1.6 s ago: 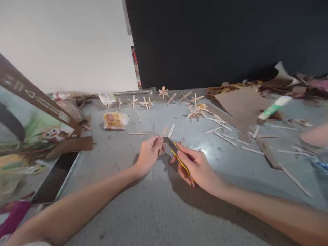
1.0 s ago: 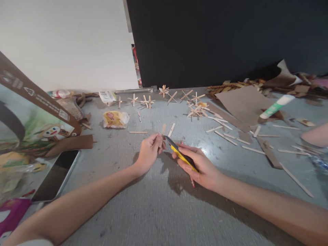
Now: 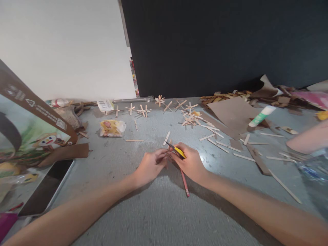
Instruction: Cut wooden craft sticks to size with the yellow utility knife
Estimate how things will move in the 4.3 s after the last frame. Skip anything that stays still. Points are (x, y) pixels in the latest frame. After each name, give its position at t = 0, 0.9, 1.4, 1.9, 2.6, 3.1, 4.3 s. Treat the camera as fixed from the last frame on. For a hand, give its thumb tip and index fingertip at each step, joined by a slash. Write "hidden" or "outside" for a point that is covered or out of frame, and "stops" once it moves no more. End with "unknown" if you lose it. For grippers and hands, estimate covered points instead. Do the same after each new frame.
yellow utility knife: (178, 151) (175, 161) (183, 153) (188, 149) (176, 161) stops
wooden craft stick: (165, 154) (163, 146) (161, 142) (173, 161) (161, 142) stops
left hand: (169, 158)/(173, 155) (167, 151)/(167, 151) (165, 146)/(160, 146) (172, 160)/(171, 170) (164, 149)/(162, 148) (164, 149)/(161, 149) (162, 151)/(160, 151)
right hand: (170, 152)/(170, 153) (168, 161)/(167, 162) (173, 152)/(177, 156) (175, 151)/(177, 155) (173, 158)/(173, 166) stops

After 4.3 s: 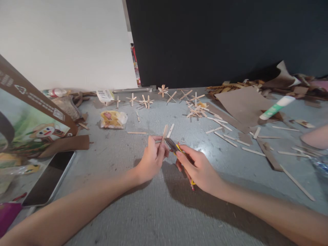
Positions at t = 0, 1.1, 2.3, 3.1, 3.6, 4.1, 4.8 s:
yellow utility knife: (180, 156) (182, 157) (181, 159) (181, 161) (179, 162) (188, 142) (201, 133)
wooden craft stick: (165, 135) (166, 138) (165, 136) (165, 137) (165, 136) (173, 140) (174, 139)
left hand: (166, 144)/(163, 143) (165, 147)/(166, 145) (166, 137)/(162, 147) (165, 137)/(161, 147) (166, 138)/(164, 147) (173, 146)/(174, 150) (169, 144)/(171, 148)
right hand: (176, 153)/(176, 161) (174, 152)/(175, 161) (172, 150)/(173, 159) (172, 150)/(173, 157) (173, 150)/(174, 158) (173, 147)/(179, 146) (188, 132)/(191, 138)

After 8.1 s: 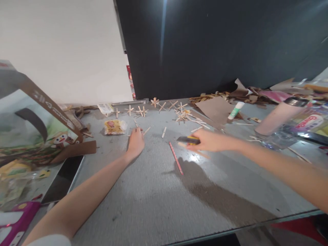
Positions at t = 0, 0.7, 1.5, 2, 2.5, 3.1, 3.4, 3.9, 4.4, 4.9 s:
yellow utility knife: (190, 141) (171, 134) (172, 134) (176, 130) (178, 128) (178, 129) (178, 128) (178, 128) (182, 127) (186, 130)
wooden craft stick: (183, 146) (164, 148) (159, 145) (160, 147) (159, 146) (160, 148) (161, 149) (164, 151) stops
left hand: (140, 134)/(144, 131) (167, 142)/(164, 134) (162, 139)/(157, 134) (164, 139)/(160, 142) (162, 139)/(158, 133) (164, 141)/(160, 136) (164, 144)/(162, 138) (165, 147)/(166, 142) (169, 156)/(166, 148) (168, 156)/(164, 140)
right hand: (185, 148)/(199, 147) (159, 137)/(166, 141) (161, 141)/(166, 142) (165, 136)/(172, 141) (169, 133)/(172, 135) (169, 132)/(170, 134) (169, 131)/(171, 134) (170, 132)/(170, 134) (180, 128)/(182, 126) (171, 148)/(168, 146)

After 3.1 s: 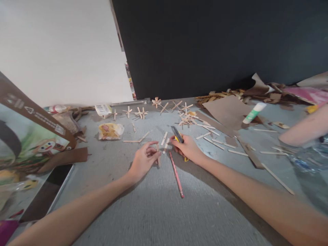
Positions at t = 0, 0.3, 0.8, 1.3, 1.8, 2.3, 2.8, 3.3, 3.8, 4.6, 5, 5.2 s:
yellow utility knife: (179, 139) (180, 139) (179, 139) (185, 135) (190, 140) stops
pink pencil: (176, 175) (176, 175) (176, 175) (176, 175) (177, 174) (178, 160) (175, 154) (189, 152) (186, 151) stops
wooden craft stick: (158, 159) (160, 160) (162, 163) (162, 161) (163, 160) (168, 174) (168, 169) (164, 158) stops
wooden craft stick: (166, 146) (166, 146) (166, 145) (158, 142) stops
left hand: (162, 152)/(159, 144) (163, 155)/(161, 146) (164, 158)/(165, 152) (168, 170)/(166, 159) (167, 170)/(164, 149) (171, 190)/(175, 168) (171, 182)/(172, 162) (167, 168)/(164, 149) (167, 164)/(164, 147) (167, 166)/(165, 150) stops
right hand: (169, 140)/(171, 141) (170, 139)/(172, 142) (170, 140)/(171, 142) (184, 134)/(186, 131) (171, 159)/(168, 156) (175, 146)/(172, 147) (174, 145)/(171, 142) (170, 149)/(167, 152) (169, 151)/(168, 154) (168, 153)/(167, 156) (167, 155)/(167, 156) (167, 155)/(169, 156)

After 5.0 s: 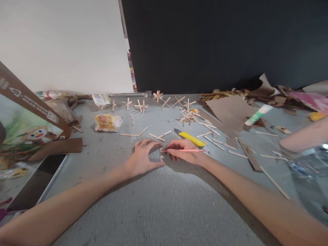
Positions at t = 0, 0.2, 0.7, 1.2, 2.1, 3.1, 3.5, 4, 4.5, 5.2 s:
left hand: (165, 164)/(163, 147) (164, 164)/(163, 146) (164, 164)/(164, 146) (164, 164)/(164, 146) (150, 146)/(153, 138) (163, 164)/(163, 145) unknown
right hand: (165, 152)/(165, 153) (165, 152)/(167, 153) (166, 151)/(166, 152) (165, 154)/(166, 154) (164, 154)/(169, 156) stops

